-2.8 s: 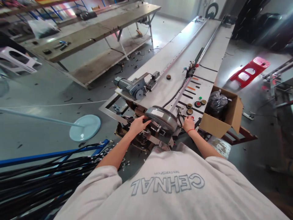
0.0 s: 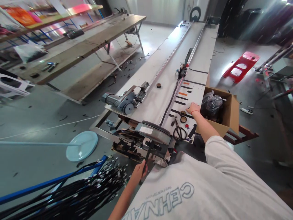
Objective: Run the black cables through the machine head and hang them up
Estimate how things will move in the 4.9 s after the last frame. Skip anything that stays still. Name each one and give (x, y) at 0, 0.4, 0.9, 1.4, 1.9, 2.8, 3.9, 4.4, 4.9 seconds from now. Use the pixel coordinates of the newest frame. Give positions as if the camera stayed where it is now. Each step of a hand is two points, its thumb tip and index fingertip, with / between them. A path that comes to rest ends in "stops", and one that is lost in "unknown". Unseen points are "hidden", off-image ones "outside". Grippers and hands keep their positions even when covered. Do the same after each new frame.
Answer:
black cable with connectors: (169, 108) (167, 106) (164, 109) (166, 110) (150, 147) (148, 151) (149, 147) (146, 156) (144, 160)
left hand: (146, 159)/(146, 172) (148, 157)/(150, 160) (139, 148)/(141, 152) (146, 148)/(147, 150) (148, 158)/(148, 157) (147, 159)/(148, 162) (151, 150)/(151, 153) (143, 169)/(142, 175) (144, 168)/(143, 176)
right hand: (186, 109)/(192, 103) (185, 106)/(188, 102) (148, 145)/(148, 142) (147, 145)/(143, 140) (157, 136)/(156, 127) (188, 122)/(196, 125) stops

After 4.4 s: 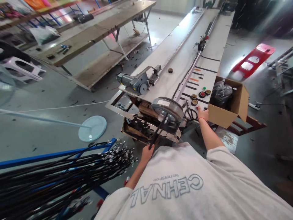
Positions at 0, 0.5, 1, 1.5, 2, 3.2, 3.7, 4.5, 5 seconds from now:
black cable with connectors: (157, 134) (155, 137) (156, 134) (160, 126) (161, 130) (161, 124) (161, 126) (160, 129) (156, 130)
left hand: (154, 145)/(153, 150) (155, 144)/(154, 150) (158, 138)/(157, 143) (161, 132)/(162, 135) (163, 135)/(163, 139) (160, 127)/(160, 134) (162, 127)/(162, 133) (162, 133)/(161, 137) (156, 135)/(156, 139)

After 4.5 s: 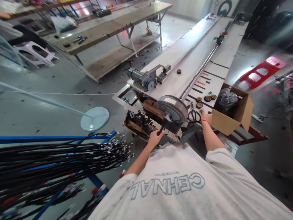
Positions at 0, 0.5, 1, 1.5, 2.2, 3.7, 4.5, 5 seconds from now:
black cable with connectors: (162, 127) (158, 127) (160, 126) (161, 123) (162, 124) (162, 125) (161, 122) (162, 114)
left hand: (163, 131)/(162, 135) (158, 132)/(157, 137) (161, 125)/(164, 128) (161, 125)/(161, 131) (162, 127)/(163, 130) (164, 119)/(166, 125) (163, 114)/(166, 117) (164, 114)/(161, 113)
right hand: (202, 109)/(208, 114) (202, 109)/(208, 114) (202, 109)/(208, 114) (202, 109)/(208, 114) (202, 109)/(208, 114) (202, 109)/(208, 114) (157, 90)/(162, 97) (192, 118)/(195, 113)

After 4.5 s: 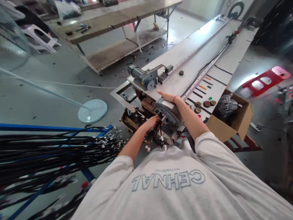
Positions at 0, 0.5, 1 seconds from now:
black scissors: (190, 118) (189, 117) (165, 135)
black cable with connectors: (158, 124) (159, 116) (156, 116)
left hand: (160, 116)/(163, 119) (161, 116)/(159, 114) (157, 113)/(155, 113)
right hand: (157, 91)/(161, 99) (190, 122)/(193, 118) (166, 126)/(161, 139)

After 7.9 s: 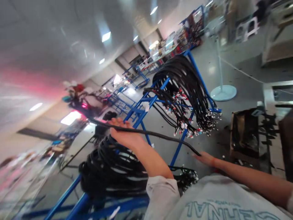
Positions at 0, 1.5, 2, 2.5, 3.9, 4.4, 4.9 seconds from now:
black cable with connectors: (142, 131) (165, 118) (156, 108) (156, 108) hidden hidden hidden
black cable with connectors: hidden hidden (171, 149) (237, 123) (265, 152) outside outside
left hand: (113, 132)/(115, 121) (163, 125)/(163, 123) (181, 145)/(183, 153) (227, 89)/(233, 92) (252, 147)/(248, 154) outside outside/(285, 148)

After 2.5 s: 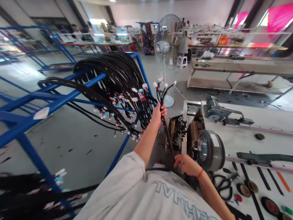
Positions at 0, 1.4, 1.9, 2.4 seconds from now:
black cable with connectors: (167, 131) (181, 150) (194, 148) (193, 146)
left hand: (163, 102)/(166, 106) (175, 148)/(173, 154) (201, 141)/(196, 144) (194, 141)/(190, 145)

